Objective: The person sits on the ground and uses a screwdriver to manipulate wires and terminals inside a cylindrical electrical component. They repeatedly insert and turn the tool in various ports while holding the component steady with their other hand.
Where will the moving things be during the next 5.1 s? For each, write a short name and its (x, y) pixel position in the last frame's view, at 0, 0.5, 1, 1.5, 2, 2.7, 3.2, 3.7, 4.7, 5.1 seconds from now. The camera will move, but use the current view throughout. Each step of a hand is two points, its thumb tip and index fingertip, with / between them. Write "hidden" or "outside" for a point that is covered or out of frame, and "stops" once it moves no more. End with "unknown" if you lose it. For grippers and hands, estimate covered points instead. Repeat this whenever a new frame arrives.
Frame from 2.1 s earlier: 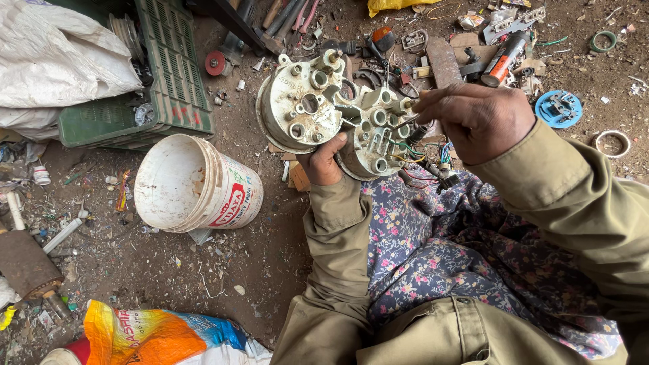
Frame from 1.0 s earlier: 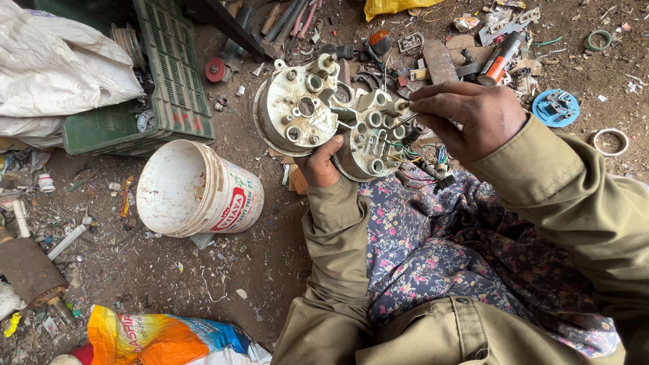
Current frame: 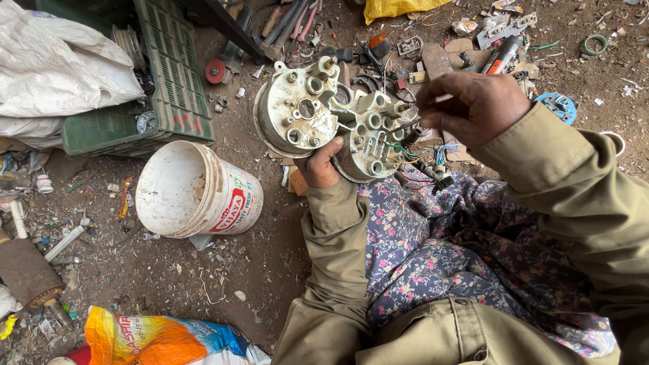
white plastic gauge housing with wires: (333, 121) (333, 120) (332, 119) (335, 119) (336, 119) (327, 129) (363, 214) (378, 230) (382, 164) (394, 156)
thin metal screwdriver: (411, 107) (410, 110) (405, 119) (409, 106) hidden hidden hidden hidden hidden (454, 152)
left hand: (334, 142)/(320, 121) (334, 140)/(320, 119) (334, 140)/(317, 118) (335, 141)/(318, 117) (339, 142)/(315, 118) (332, 147)/(308, 127) (352, 222)/(350, 195) (376, 245)/(364, 167) (353, 187)/(342, 129) (359, 182)/(352, 127)
right hand: (423, 118)/(421, 100) (414, 118)/(423, 103) (417, 117)/(422, 108) (434, 103)/(419, 105) (405, 149)/(392, 141) (471, 107)/(454, 94) (399, 174)/(400, 139) (398, 187)/(400, 152) (518, 186)/(510, 184) (468, 165)/(474, 158)

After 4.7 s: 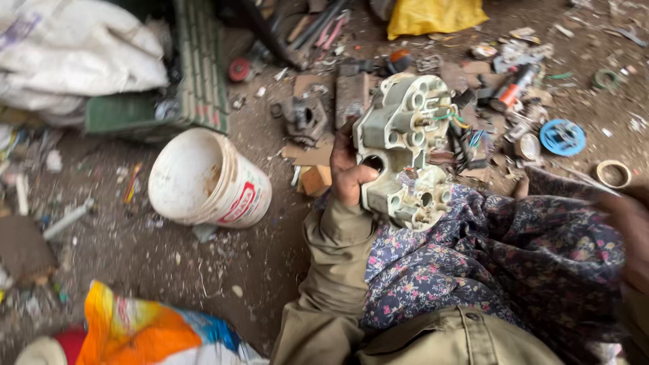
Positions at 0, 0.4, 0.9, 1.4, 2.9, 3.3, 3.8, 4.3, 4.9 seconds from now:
white plastic gauge housing with wires: (401, 152) (414, 145) (424, 155) (424, 154) (421, 152) (421, 150) (423, 146) (422, 94) (406, 58)
thin metal screwdriver: hidden (473, 143) (483, 137) (482, 131) (479, 131) (473, 127) (472, 114) (484, 93) (510, 49)
left hand: (370, 172)/(365, 116) (377, 168)/(375, 114) (384, 176)/(379, 118) (387, 174)/(383, 117) (390, 173)/(384, 116) (388, 171)/(384, 115) (388, 167)/(382, 110) (378, 132)/(380, 48) (345, 82)/outside
right hand: (535, 179)/(527, 178) (487, 155)/(492, 150) (491, 149)/(494, 138) (487, 145)/(492, 131) (481, 138)/(489, 138) (484, 140)/(481, 127) (487, 133)/(481, 119) (527, 98)/(525, 80) (510, 64)/(527, 53)

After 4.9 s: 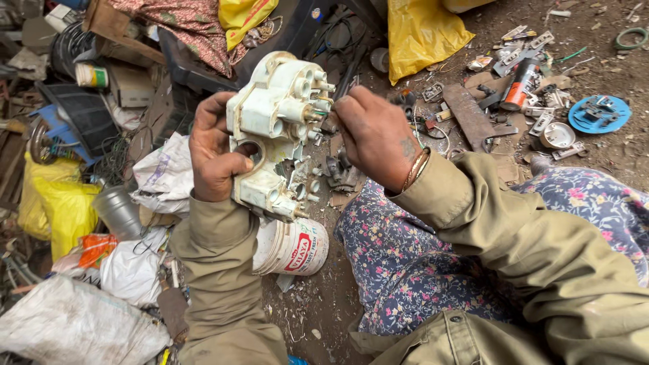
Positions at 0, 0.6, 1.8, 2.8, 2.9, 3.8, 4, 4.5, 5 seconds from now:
white plastic gauge housing with wires: (279, 134) (275, 135) (281, 134) (285, 139) (288, 140) (374, 159) (373, 161) (361, 146) (354, 134)
left hand: (242, 160)/(232, 95) (237, 155)/(234, 89) (244, 159)/(227, 84) (252, 163)/(235, 94) (255, 164)/(238, 98) (349, 176)/(334, 132) (350, 179)/(333, 136) (336, 172)/(328, 123) (325, 165)/(315, 106)
right hand: (334, 116)/(339, 107) (329, 111)/(334, 104) (327, 109)/(340, 110) (329, 110)/(334, 101) (333, 109)/(330, 99) (393, 135)/(394, 118) (397, 139)/(398, 122) (401, 146)/(393, 115) (394, 119)/(401, 107)

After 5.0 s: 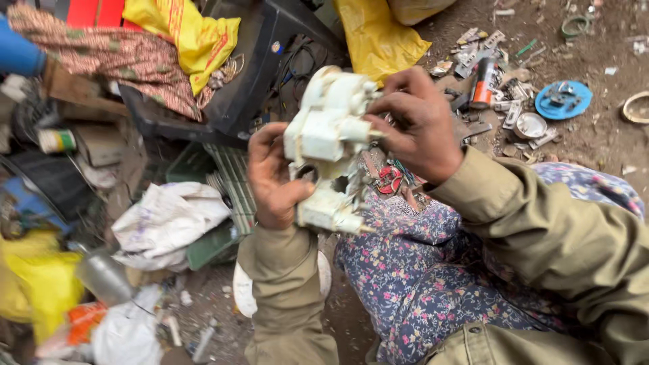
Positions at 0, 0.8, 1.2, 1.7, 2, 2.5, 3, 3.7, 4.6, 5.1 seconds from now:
white plastic gauge housing with wires: (330, 148) (329, 155) (325, 159) (327, 161) (340, 166) (343, 166) (338, 168) (320, 165) (333, 172) (335, 177)
left hand: (305, 186)/(284, 126) (301, 182)/(281, 123) (297, 184)/(278, 126) (303, 187)/(283, 133) (318, 190)/(297, 140) (321, 188)/(301, 138) (316, 188)/(296, 141) (299, 189)/(277, 142) (320, 205)/(288, 180) (317, 215)/(292, 176)
right hand: (368, 125)/(373, 112) (365, 135)/(367, 118) (361, 131)/(367, 118) (364, 135)/(364, 123) (366, 135)/(369, 125) (374, 137)/(371, 124) (369, 137)/(369, 126) (370, 121)/(376, 114) (356, 187)/(367, 166) (373, 199)/(368, 168)

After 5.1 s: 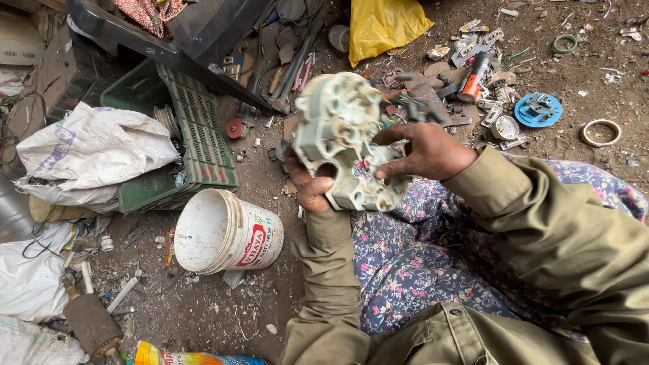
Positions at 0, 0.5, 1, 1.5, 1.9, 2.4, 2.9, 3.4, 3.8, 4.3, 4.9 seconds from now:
white plastic gauge housing with wires: (347, 142) (365, 157) (360, 146) (361, 145) (362, 147) (363, 149) (364, 150) (365, 152) (367, 148) (364, 148) (359, 147)
thin metal screwdriver: hidden (403, 155) (384, 133) (377, 139) (378, 141) (378, 145) (372, 138) (377, 145) (375, 144) (372, 142) (363, 144)
left hand: (322, 179)/(300, 130) (339, 156)/(348, 118) (336, 148)/(332, 123) (345, 157)/(339, 123) (346, 159)/(340, 126) (347, 159)/(341, 126) (349, 155)/(343, 128) (352, 159)/(341, 125) (349, 149)/(343, 123) (345, 155)/(339, 126) (341, 157)/(337, 130)
right hand: (381, 173)/(379, 139) (397, 165)/(392, 138) (393, 139)/(387, 135) (382, 145)/(383, 139) (383, 147)/(382, 142) (385, 151)/(384, 146) (393, 148)/(377, 132) (385, 152)/(395, 148) (389, 144)/(388, 136) (370, 152)/(373, 134) (369, 146)/(373, 140)

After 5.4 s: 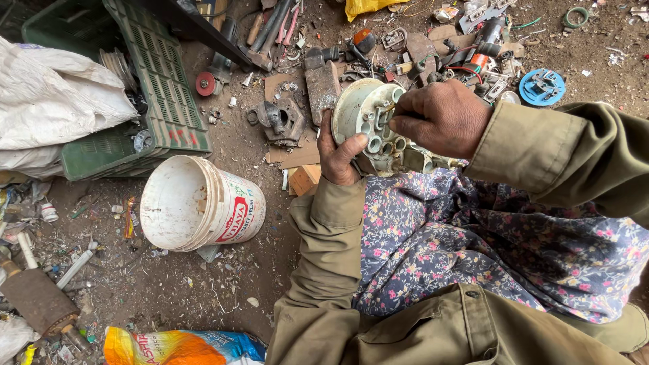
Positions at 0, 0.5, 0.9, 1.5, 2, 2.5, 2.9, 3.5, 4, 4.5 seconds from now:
white plastic gauge housing with wires: (375, 127) (383, 125) (380, 128) (383, 138) (387, 128) (385, 128) (387, 129) (386, 124) stops
thin metal screwdriver: (388, 122) (387, 121) (385, 121) (383, 120) (399, 130) (416, 141) (416, 136) (403, 123) (396, 130) (397, 122)
left hand: (358, 140)/(352, 104) (374, 136)/(365, 105) (373, 135)/(364, 107) (353, 129)/(364, 100) (359, 137)/(351, 104) (362, 144)/(352, 104) (367, 147)/(354, 104) (368, 139)/(353, 105) (362, 139)/(352, 104) (361, 136)/(353, 103)
right hand: (397, 128)/(398, 118) (411, 137)/(408, 127) (394, 133)/(406, 115) (380, 128)/(379, 106) (470, 140)/(480, 155) (435, 156)/(432, 153) (438, 144)/(434, 147) (441, 123)/(412, 108) (436, 161)/(413, 144) (429, 135)/(402, 111)

